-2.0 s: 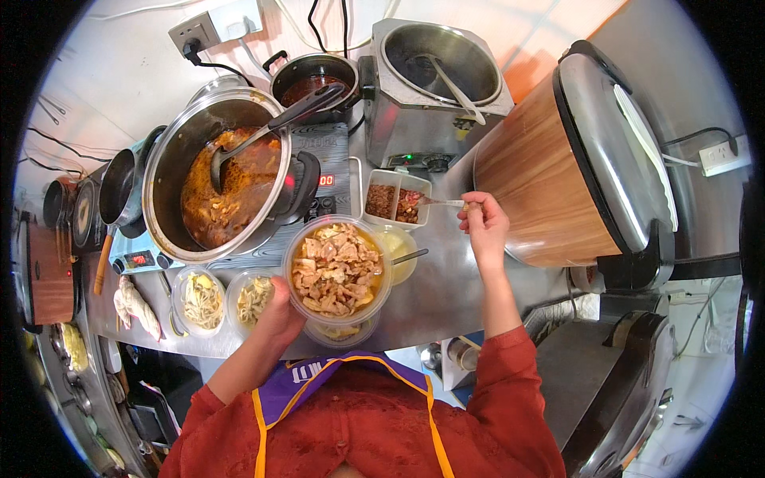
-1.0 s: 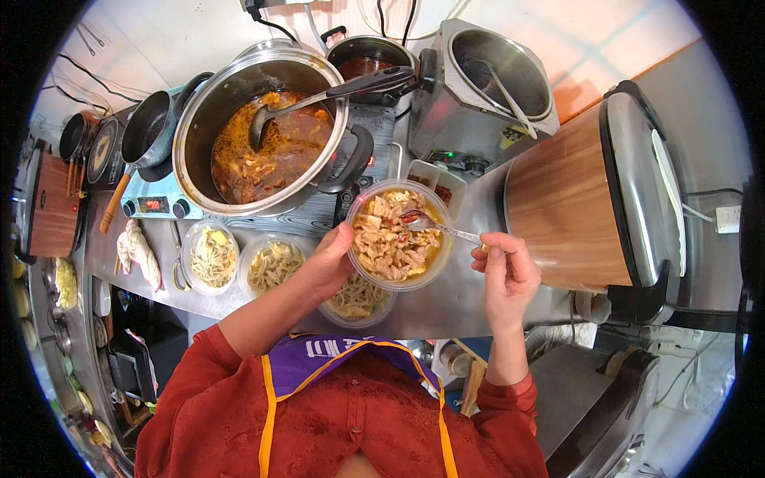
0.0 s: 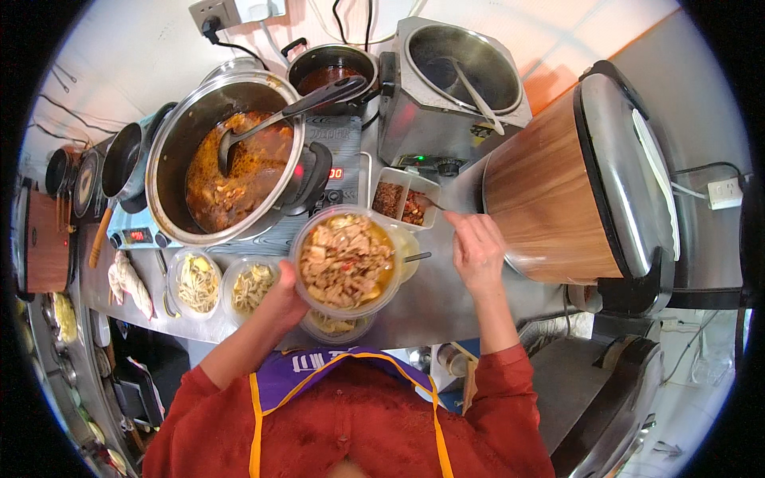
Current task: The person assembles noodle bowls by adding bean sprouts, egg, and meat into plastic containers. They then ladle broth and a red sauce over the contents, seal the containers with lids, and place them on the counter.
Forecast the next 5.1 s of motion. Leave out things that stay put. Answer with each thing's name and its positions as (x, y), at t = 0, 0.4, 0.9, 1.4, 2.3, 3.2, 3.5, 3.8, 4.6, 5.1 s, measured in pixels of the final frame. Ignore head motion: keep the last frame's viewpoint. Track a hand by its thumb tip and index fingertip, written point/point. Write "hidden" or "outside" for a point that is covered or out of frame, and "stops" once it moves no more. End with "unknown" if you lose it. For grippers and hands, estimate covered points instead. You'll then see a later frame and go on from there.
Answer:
clear plastic container of meat with chili: (347, 262) (312, 269) (327, 264) (365, 240) (329, 273) (416, 179) (419, 170) (417, 169) (414, 170) (412, 174)
small metal spoon: (434, 206) (427, 203) (420, 201) (387, 244) hidden hidden hidden hidden hidden hidden
long steel ladle: (475, 96) (475, 96) (475, 96) (475, 96) (475, 96) (560, 126) (549, 183) (538, 201) (548, 212) (543, 227)
left hand: (278, 259)/(325, 248) (238, 278)/(291, 255) (258, 264)/(307, 252) (302, 234)/(339, 223) (255, 275)/(309, 256) (356, 171)/(390, 168) (362, 160)/(393, 160) (359, 157)/(392, 159) stops
right hand: (464, 228)/(455, 212) (414, 205)/(407, 195) (456, 198)/(449, 192) (443, 257)/(430, 249) (479, 138)/(499, 114) (645, 148)/(618, 145) (638, 207)/(608, 203) (621, 226)/(594, 222) (628, 251)/(603, 239) (626, 273)/(599, 258)

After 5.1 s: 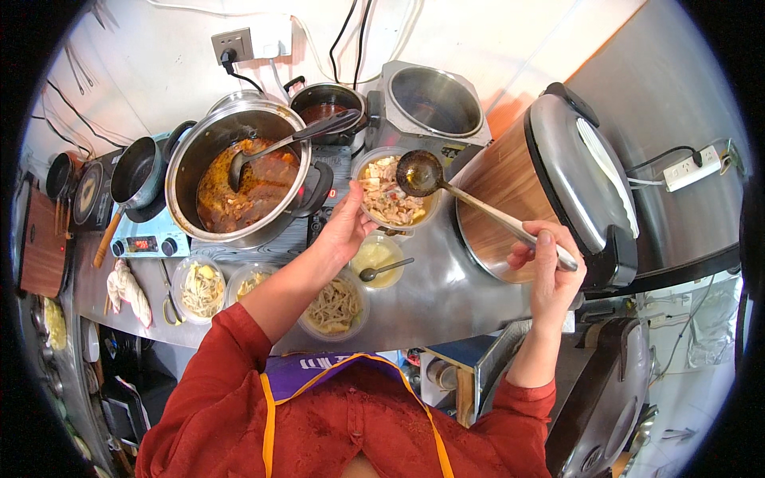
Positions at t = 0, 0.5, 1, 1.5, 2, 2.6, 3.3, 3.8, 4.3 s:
clear plastic container of meat with chili: (393, 191) (400, 218) (293, 297) (169, 385) (128, 396) (107, 387) (108, 407) (109, 422) (144, 408)
long steel ladle: (483, 208) (485, 126) hidden hidden hidden hidden hidden hidden hidden
left hand: (351, 179)/(375, 184) (347, 222)/(372, 217) (225, 326)/(256, 295) (131, 417)/(140, 395) (109, 434)/(113, 413) unknown
right hand: (548, 228)/(529, 225) (544, 153)/(531, 146) (471, 124)/(470, 114) (147, 344)/(160, 323) (99, 385)/(113, 396) (82, 381)/(92, 387) unknown

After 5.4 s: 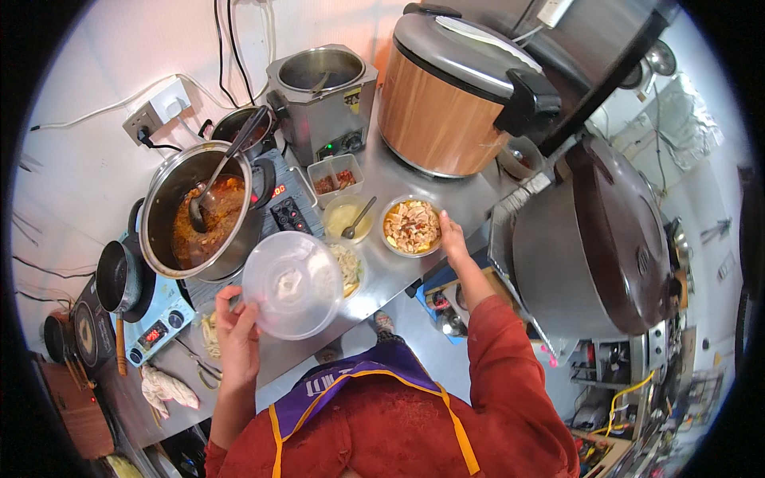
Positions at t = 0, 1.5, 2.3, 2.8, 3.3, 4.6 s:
clear round plastic lid: (293, 286) (412, 212) (412, 210) (398, 210) (399, 219) (399, 219)
clear plastic container of bean sprouts and egg: (210, 333) (210, 333) (210, 333) (210, 333) (210, 333) (190, 347)
black-handled ladle: (225, 161) (225, 161) (225, 161) (225, 161) (225, 161) (231, 214)
left hand: (251, 304)/(243, 286) (381, 222)/(375, 210) (415, 232)/(420, 210) (413, 227)/(400, 198) (382, 257)/(380, 228) (182, 372)/(197, 352)
right hand: (440, 211)/(435, 219) (431, 215)/(429, 207) (472, 253)/(473, 247) (410, 212)/(404, 190) (355, 147)/(354, 163) (268, 209)/(267, 194)

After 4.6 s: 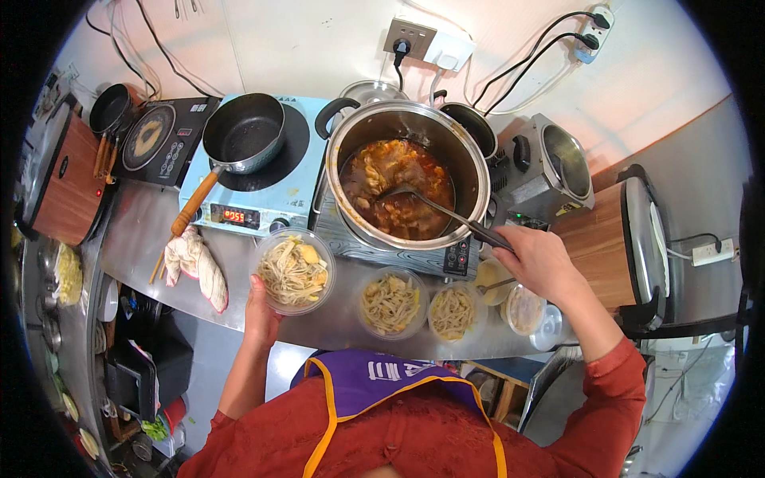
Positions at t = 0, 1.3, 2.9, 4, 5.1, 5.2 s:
clear plastic container of bean sprouts and egg: (294, 271) (290, 218) (257, 215) (283, 218) (259, 209) (259, 209)
black-handled ladle: (454, 216) (451, 227) (448, 197) (420, 227) (360, 249) (362, 245)
left hand: (250, 275)/(275, 266) (251, 234)/(276, 217) (227, 235)/(253, 213) (247, 238)/(280, 215) (231, 228)/(262, 210) (231, 228)/(263, 211)
right hand: (498, 252)/(502, 237) (506, 251)/(478, 259) (493, 257)/(492, 229) (516, 272)/(486, 260) (433, 329)/(428, 272) (433, 332)/(426, 276)

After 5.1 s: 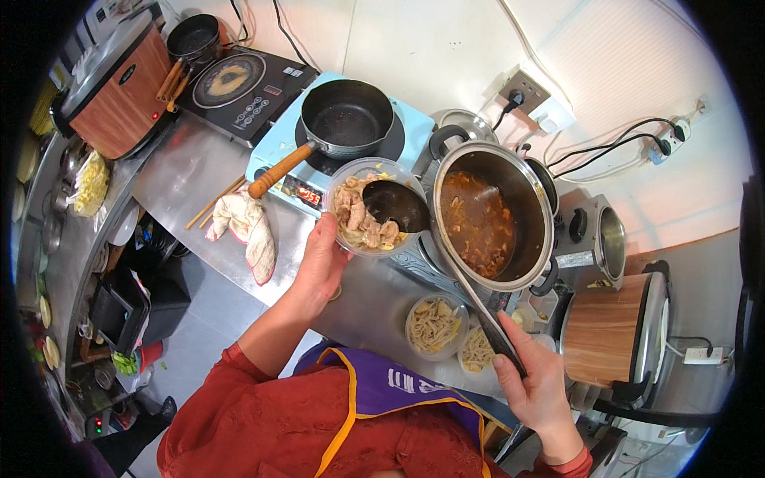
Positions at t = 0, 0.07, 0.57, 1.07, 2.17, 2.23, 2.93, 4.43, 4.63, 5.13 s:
clear plastic container of bean sprouts and egg: (373, 208) (373, 208) (373, 213) (365, 220) (376, 223) (377, 223) (378, 228) (379, 228) (378, 228) (370, 214)
black-handled ladle: (460, 277) (462, 274) (466, 257) (516, 252) (472, 265) (486, 258) (515, 265) (531, 247) (527, 258) (563, 223)
left hand: (323, 212)/(350, 202) (323, 212)/(350, 203) (323, 216)/(345, 199) (313, 222)/(338, 206) (330, 228)/(351, 213) (331, 228)/(349, 215) (329, 231)/(354, 218) (331, 229)/(354, 216) (327, 229)/(347, 214) (314, 223)/(339, 200)
right hand: (502, 360)/(512, 314) (500, 363)/(510, 316) (498, 344)/(508, 300) (534, 284)/(530, 273) (497, 355)/(506, 313) (514, 345)/(525, 304) (551, 297)/(534, 288) (540, 326)/(552, 293) (546, 335)/(559, 302) (569, 241)/(568, 236)

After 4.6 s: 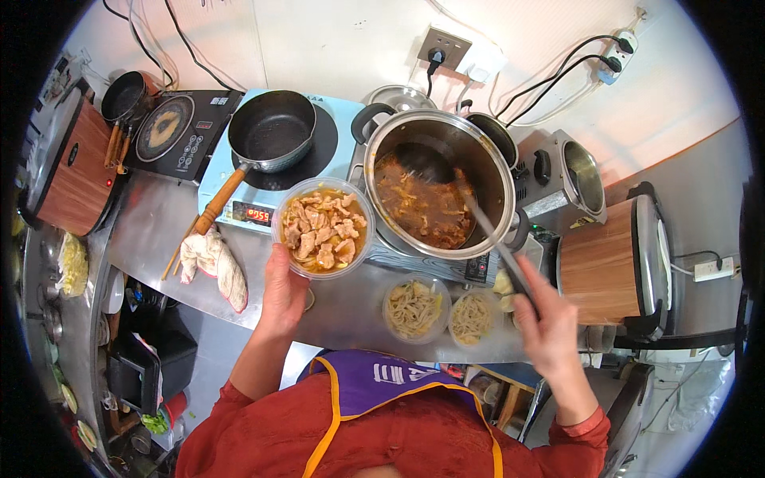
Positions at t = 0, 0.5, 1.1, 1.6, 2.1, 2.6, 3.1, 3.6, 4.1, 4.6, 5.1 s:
clear plastic container of bean sprouts and egg: (324, 228) (311, 218) (296, 214) (294, 213) (298, 217) (305, 223) (309, 233) (328, 232) (336, 235) (335, 236) (352, 262)
black-handled ladle: (480, 217) (525, 169) (500, 166) (511, 163) (544, 166) (526, 199) (478, 209) (472, 227) (410, 244) (468, 228) (491, 226)
left hand: (272, 245)/(294, 223) (252, 244)/(279, 213) (241, 243)/(265, 211) (238, 241)/(263, 211) (240, 244)/(268, 211) (245, 249)/(270, 218) (252, 257)/(278, 229) (276, 254)/(302, 230) (282, 247)/(310, 223) (286, 252)/(310, 229) (299, 281)/(321, 255)
right hand: (524, 295)/(531, 256) (536, 186)/(534, 181) (509, 164)/(506, 165) (526, 170)/(523, 172) (583, 190)/(564, 184) (548, 255)/(551, 224) (512, 244)/(503, 230) (555, 268)/(524, 252) (488, 315)/(472, 272) (547, 277)/(521, 259) (562, 279)/(547, 251)

